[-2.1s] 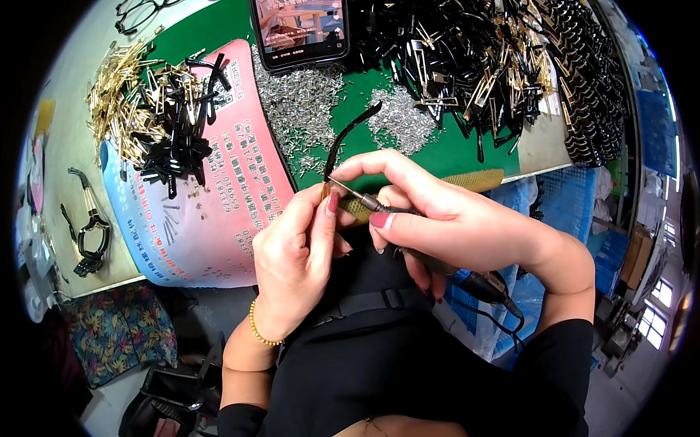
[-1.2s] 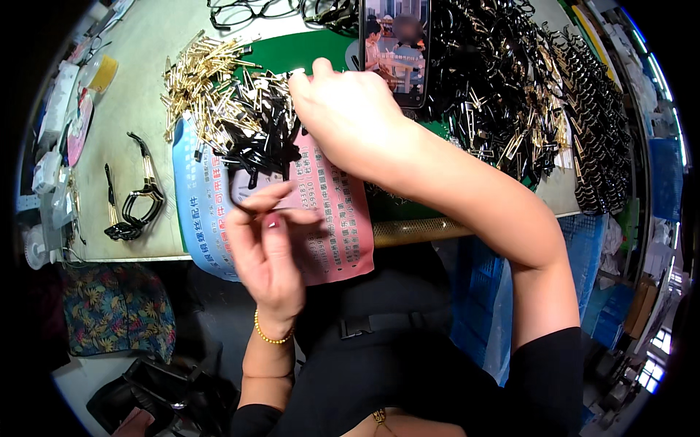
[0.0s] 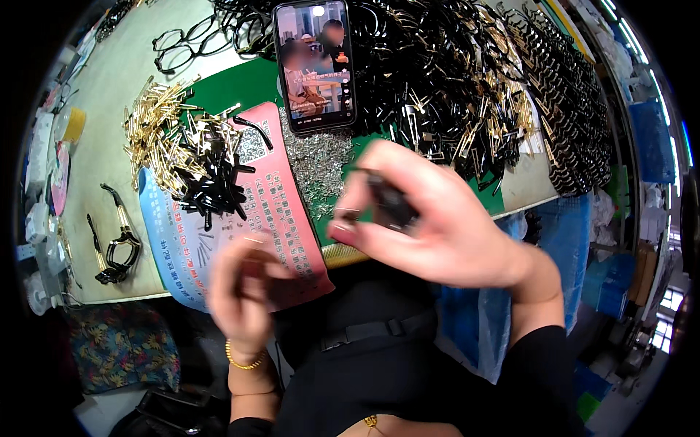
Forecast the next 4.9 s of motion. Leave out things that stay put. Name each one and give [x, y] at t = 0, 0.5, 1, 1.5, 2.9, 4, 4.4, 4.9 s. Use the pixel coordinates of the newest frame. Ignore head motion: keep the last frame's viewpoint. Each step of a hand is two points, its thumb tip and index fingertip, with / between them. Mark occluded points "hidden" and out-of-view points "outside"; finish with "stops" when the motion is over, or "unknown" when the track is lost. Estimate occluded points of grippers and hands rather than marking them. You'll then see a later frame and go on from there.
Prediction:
black electric screwdriver: [394, 204] [445, 232] [433, 233] [432, 228] hidden hidden hidden hidden
black and gold temple arm: hidden [371, 279] [365, 283] [312, 198] [305, 170] [217, 219] [191, 235] [201, 227]
black and gold temple arm: hidden [415, 230] [407, 230] [324, 257] [302, 225] [191, 210] [157, 205] [164, 201]
left hand: [249, 259]/[249, 233] [371, 270]/[378, 240] [363, 276]/[372, 245] [328, 252]/[332, 235] [316, 233]/[331, 220] [318, 238]/[318, 217] [202, 223]/[193, 198] [211, 221]/[201, 196]
right hand: [342, 231]/[342, 197] [399, 238]/[422, 225] [390, 235]/[407, 218] [427, 236]/[428, 212] [419, 230]/[386, 208] [386, 262]/[380, 206] [480, 45]/[489, 55] [490, 48]/[502, 53]

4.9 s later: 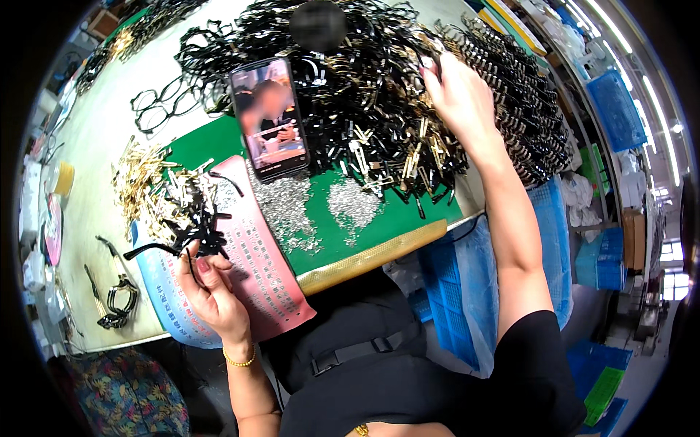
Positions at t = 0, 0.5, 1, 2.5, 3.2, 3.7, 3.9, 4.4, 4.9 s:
black electric screwdriver: hidden hidden [394, 287] [360, 256] [333, 256] [328, 256] [326, 258] [326, 259] [391, 236]
black and gold temple arm: [194, 268] [194, 276] [184, 328] [216, 234] [227, 230] [235, 226] [232, 226] [234, 228] [237, 220]
black and gold temple arm: [160, 246] [161, 250] [155, 313] [253, 243] [293, 249] [264, 240] stops
black eyeglass frame front: hidden [431, 68] hidden [283, 319] [286, 316] stops
left hand: [201, 261]/[191, 240] [201, 266]/[190, 244] [191, 301]/[178, 274] [254, 258]/[258, 248] [268, 265]/[271, 256] [267, 255]/[266, 257] [267, 255]/[266, 257] [267, 256]/[267, 256] [266, 255]/[267, 249]
right hand: [426, 71]/[439, 73] [427, 78]/[443, 81] [330, 249]/[340, 252] [357, 276]/[305, 257] [338, 273]/[295, 265] [332, 269]/[283, 256] [333, 271]/[283, 258] [334, 271]/[284, 258] [316, 259]/[289, 240]

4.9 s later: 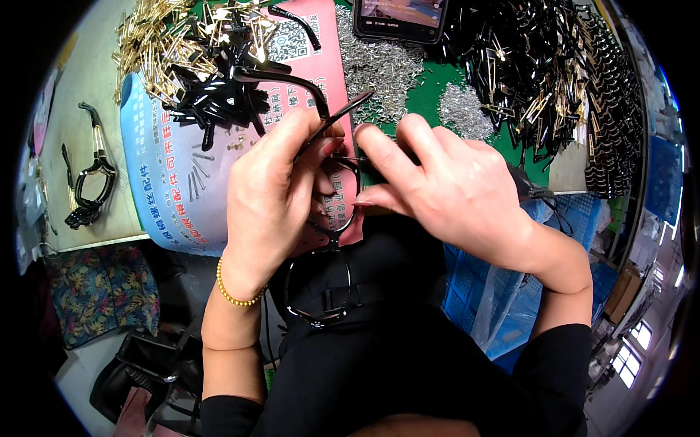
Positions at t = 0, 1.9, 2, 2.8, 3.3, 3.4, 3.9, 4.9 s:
black electric screwdriver: [514, 186] [507, 198] stops
black and gold temple arm: [295, 81] [268, 293] [268, 296] [263, 232] [271, 282] [274, 290] [271, 299] [284, 305]
black and gold temple arm: [331, 119] [177, 32] [179, 32] [198, 34] [185, 36] [182, 35] [177, 22] [176, 36]
black eyeglass frame front: [334, 241] [312, 120] stops
left hand: [323, 145]/[329, 136] [318, 223]/[312, 222] [319, 223]/[312, 222] [302, 215]/[307, 208] [316, 227]/[309, 226] [324, 236]/[312, 232] [329, 242]/[310, 228] [315, 227]/[311, 219]
right hand: [394, 171]/[370, 133] [412, 216]/[350, 189] [412, 216]/[350, 189] [415, 223]/[351, 194] [413, 219]/[348, 188] stops

